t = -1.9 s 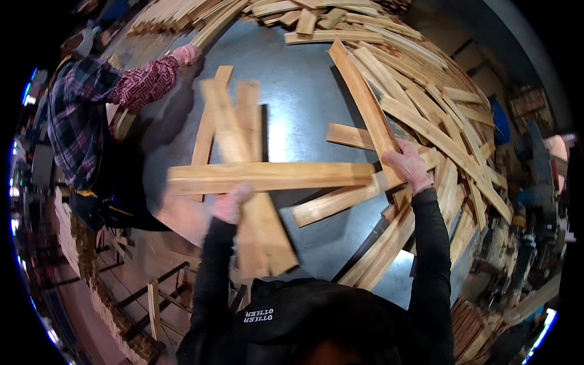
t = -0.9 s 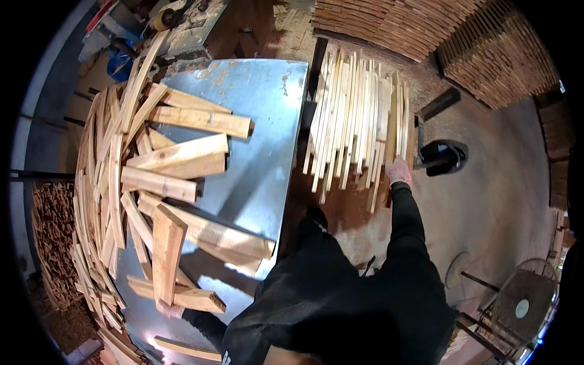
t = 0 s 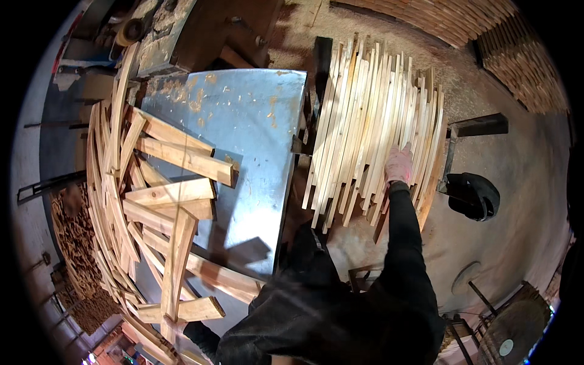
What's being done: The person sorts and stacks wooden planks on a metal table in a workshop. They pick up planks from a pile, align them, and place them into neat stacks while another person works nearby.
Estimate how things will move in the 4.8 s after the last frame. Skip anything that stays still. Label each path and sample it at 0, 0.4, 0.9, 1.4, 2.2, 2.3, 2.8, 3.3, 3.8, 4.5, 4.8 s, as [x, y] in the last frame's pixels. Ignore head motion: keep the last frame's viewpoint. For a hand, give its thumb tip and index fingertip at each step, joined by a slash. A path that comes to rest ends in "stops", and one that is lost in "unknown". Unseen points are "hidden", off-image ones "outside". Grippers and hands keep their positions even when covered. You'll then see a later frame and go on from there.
bunch of wooden planks: [176, 278] [206, 299] [225, 307] [203, 337] [198, 310] [200, 312] [203, 317] [202, 318] [215, 323] [215, 323] [208, 321]
pair of pale wooden planks: [208, 271] [208, 271] [208, 271] [178, 262] [197, 308] [198, 309] hidden hidden hidden hidden hidden
wooden plank: hidden hidden hidden hidden [149, 288] [152, 286] [190, 309] [195, 313] hidden hidden hidden
wooden plank: hidden hidden hidden hidden [130, 296] [130, 296] [130, 296] [169, 284] [201, 307] [199, 305] [205, 316]
wide wooden plank: [172, 286] [172, 286] [172, 286] [172, 286] [172, 286] [172, 286] [172, 286] [172, 286] [183, 269] [199, 289] [197, 318]
wooden plank: hidden hidden hidden hidden hidden hidden hidden hidden [192, 291] [182, 282] [200, 316]
left hand: [161, 316]/[162, 308] [184, 331]/[182, 327] [221, 314]/[221, 308] [204, 339]/[200, 336] [219, 315]/[211, 327] [220, 317]/[210, 329] [225, 320]/[211, 331] [227, 323]/[214, 333] [220, 304]/[224, 300] [234, 311]/[226, 319] [230, 337]/[223, 344]
right hand: [393, 151]/[405, 145] [271, 182]/[262, 142] [212, 301]/[193, 283] [203, 271]/[183, 250] [164, 277]/[147, 271] [167, 275]/[155, 267] [199, 316]/[184, 303] [180, 275]/[169, 259] [197, 275]/[187, 257] [205, 294]/[203, 279] [220, 323]/[217, 306]

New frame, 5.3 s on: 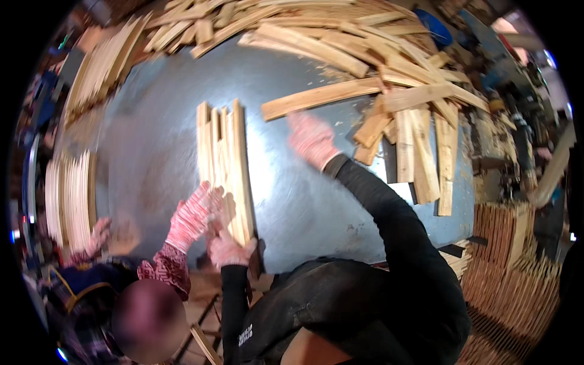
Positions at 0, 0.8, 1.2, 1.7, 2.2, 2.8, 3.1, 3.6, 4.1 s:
bunch of wooden planks: [225, 173] [136, 195] [136, 195] [136, 195] [136, 195] [136, 195] hidden hidden hidden
reddish plank with a knot: [418, 97] [397, 94] [326, 176] [308, 197] [293, 209] [270, 211] [270, 211] [270, 211] [269, 194]
light wooden plank: hidden [445, 86] [406, 74] [378, 129] [339, 163] [296, 179] [263, 200] [199, 200] [197, 211]
tan wooden plank: hidden hidden hidden [413, 152] [372, 184] [366, 190] [353, 177] [344, 169] [327, 168]
tan wooden plank: hidden hidden hidden [422, 148] [379, 172] [376, 172] [363, 163] [342, 148] [320, 131]
left hand: [254, 243]/[216, 223] [356, 128]/[339, 107] [329, 184]/[322, 181] [309, 197]/[300, 194] [295, 209]/[290, 205] [306, 208]/[297, 203] [281, 215]/[292, 206] [224, 224]/[192, 229] [294, 223]/[271, 203]
right hand: [295, 136]/[301, 118] [385, 104]/[386, 96] [411, 92]/[418, 61] [367, 132]/[364, 110] [364, 186]/[369, 167] [341, 216]/[335, 202] [380, 204]/[384, 174] [388, 194]/[392, 161] [349, 172]/[328, 182]

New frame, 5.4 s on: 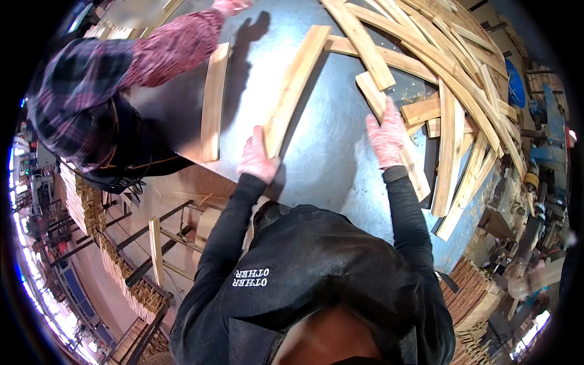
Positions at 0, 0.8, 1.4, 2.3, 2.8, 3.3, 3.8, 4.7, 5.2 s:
reddish plank with a knot: [294, 89] [274, 121] [285, 114] hidden hidden hidden hidden hidden hidden
pale wooden plank: [394, 137] [335, 93] [277, 104] [288, 121] [288, 104] [276, 101] stops
long wooden plank: hidden [417, 37] [321, 26] [309, 115] stops
wide wooden plank: hidden hidden hidden [427, 120] [427, 120] [424, 118] [406, 144] [252, 80] outside
few tan wooden planks: hidden hidden hidden [447, 136] [443, 140] [432, 151] [480, 130] [427, 121] [419, 120]
left hand: [275, 159]/[257, 129] [337, 140]/[335, 124] [276, 161]/[245, 138] [295, 136]/[300, 139] [294, 134]/[287, 127] [362, 139]/[364, 95] [328, 185]/[345, 184] [249, 122]/[253, 122] outside
right hand: [366, 118]/[386, 99] [340, 67]/[347, 49] [364, 67]/[368, 57] [354, 112]/[378, 103] [434, 129]/[452, 149] [395, 149]/[402, 146] [450, 180]/[466, 175] [424, 172]/[449, 154] [424, 172]/[446, 158]

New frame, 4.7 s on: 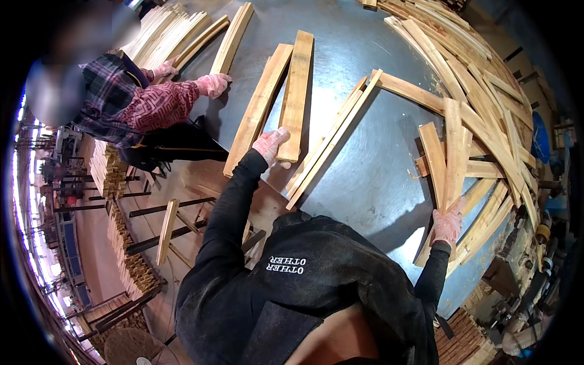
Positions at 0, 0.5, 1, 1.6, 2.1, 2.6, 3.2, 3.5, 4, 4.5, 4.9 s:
wide wooden plank: [296, 96] outside outside outside hidden hidden hidden hidden hidden hidden hidden
few tan wooden planks: [449, 164] [442, 163] [460, 181] [450, 194] [437, 154] [399, 168] [392, 166] [395, 159] [411, 139] [364, 132] [384, 137]
few light wooden planks: [465, 169] [465, 169] [418, 89] [408, 92] [391, 154] [365, 152] [364, 147] [363, 139] [328, 106] stops
tan wooden plank: hidden hidden hidden hidden hidden hidden hidden [399, 162] [400, 147] [382, 121] [357, 99]
left hand: [286, 133]/[289, 135] outside [397, 120]/[396, 82] [403, 109]/[403, 83] [395, 160]/[400, 169] [367, 161]/[370, 160] [361, 176]/[348, 154] [361, 167]/[341, 139] [377, 185]/[387, 177] [356, 174]/[370, 169] [346, 155]/[356, 160]
right hand: [439, 214]/[465, 200] [438, 215]/[462, 204] [441, 215]/[465, 214] [420, 238]/[453, 231] [423, 194]/[424, 184] [388, 194]/[383, 185] [373, 198]/[371, 194] [386, 184]/[383, 176] [412, 165]/[397, 165] [386, 164]/[389, 155] [385, 143]/[378, 131]

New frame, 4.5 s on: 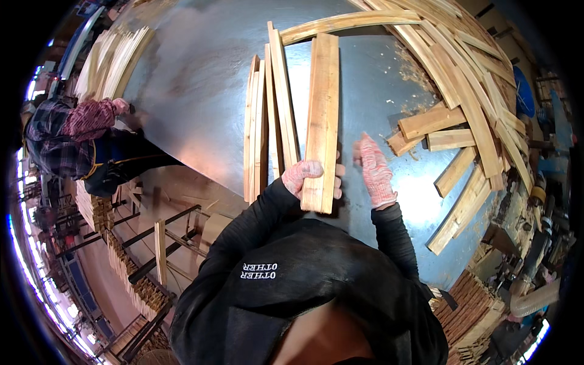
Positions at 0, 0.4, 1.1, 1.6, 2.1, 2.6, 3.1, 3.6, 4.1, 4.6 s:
pale wooden plank: [253, 128] [253, 128] [253, 128] [246, 124] [228, 101] [349, 101] [275, 90] [236, 75] [452, 182] [354, 342]
long wooden plank: [272, 119] [272, 119] [272, 119] [272, 119] [272, 119] [258, 109] [248, 114] [214, 84] hidden hidden
few tan wooden planks: [321, 123] [348, 126] [300, 108] [304, 111] [272, 120] [275, 116] [254, 104] hidden hidden hidden
few light wooden planks: [284, 96] [284, 96] [285, 110] [292, 113] [266, 114] [268, 110] [242, 106] [218, 76] [195, 84] hidden
tan wooden plank: [323, 123] [292, 101] [198, 78] [179, 91] [179, 91] hidden hidden hidden hidden hidden
left hand: [322, 169]/[338, 157] [308, 150]/[322, 150] [223, 129]/[204, 122] [245, 134]/[242, 138] [235, 112]/[234, 114] [278, 146]/[248, 115] [223, 114]/[240, 105] [225, 111]/[192, 98] [198, 134]/[185, 123] [302, 190]/[316, 162]
right hand: [356, 148]/[359, 136] [348, 128]/[340, 115] [275, 137]/[308, 104] [289, 139]/[316, 106] [258, 160]/[277, 124] [339, 173]/[335, 151] [274, 163]/[275, 143] [244, 138]/[241, 128] [386, 226]/[399, 218] [337, 321]/[339, 320]

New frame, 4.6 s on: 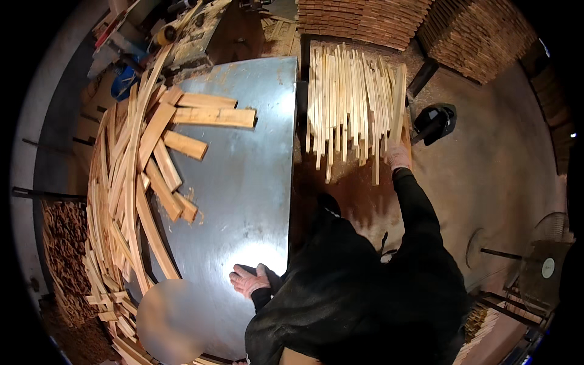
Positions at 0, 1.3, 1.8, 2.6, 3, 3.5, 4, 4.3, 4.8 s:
pale wooden plank: [398, 109] [364, 111] hidden hidden hidden hidden hidden hidden hidden
long knotty wooden plank: [212, 117] [212, 117] [212, 117] [195, 170] [192, 260] [247, 276] [196, 300] [200, 298] [195, 295]
wooden plank: [157, 237] [157, 237] [157, 237] [154, 236] [184, 247] [233, 272] [186, 295] [196, 297] [189, 297]
pair of wooden planks: hidden hidden hidden [134, 318] [134, 318] [145, 304] [156, 301] [176, 305] [182, 301]
wooden plank: hidden hidden hidden hidden hidden hidden [135, 277] [135, 277] [143, 290]
left hand: [259, 270]/[232, 270] [251, 249]/[230, 253] [257, 238]/[236, 244] [185, 262]/[171, 270] [230, 273]/[235, 265] [306, 316]/[298, 309] [227, 295]/[227, 291] [230, 280]/[235, 293] [229, 290]/[225, 301]
right hand: [385, 147]/[385, 142] [362, 120]/[362, 116] [261, 99]/[257, 84] [262, 195]/[242, 165] [220, 273]/[212, 267] [158, 268]/[141, 265] [172, 281]/[178, 281] [201, 299]/[197, 282] [175, 287]/[157, 272]

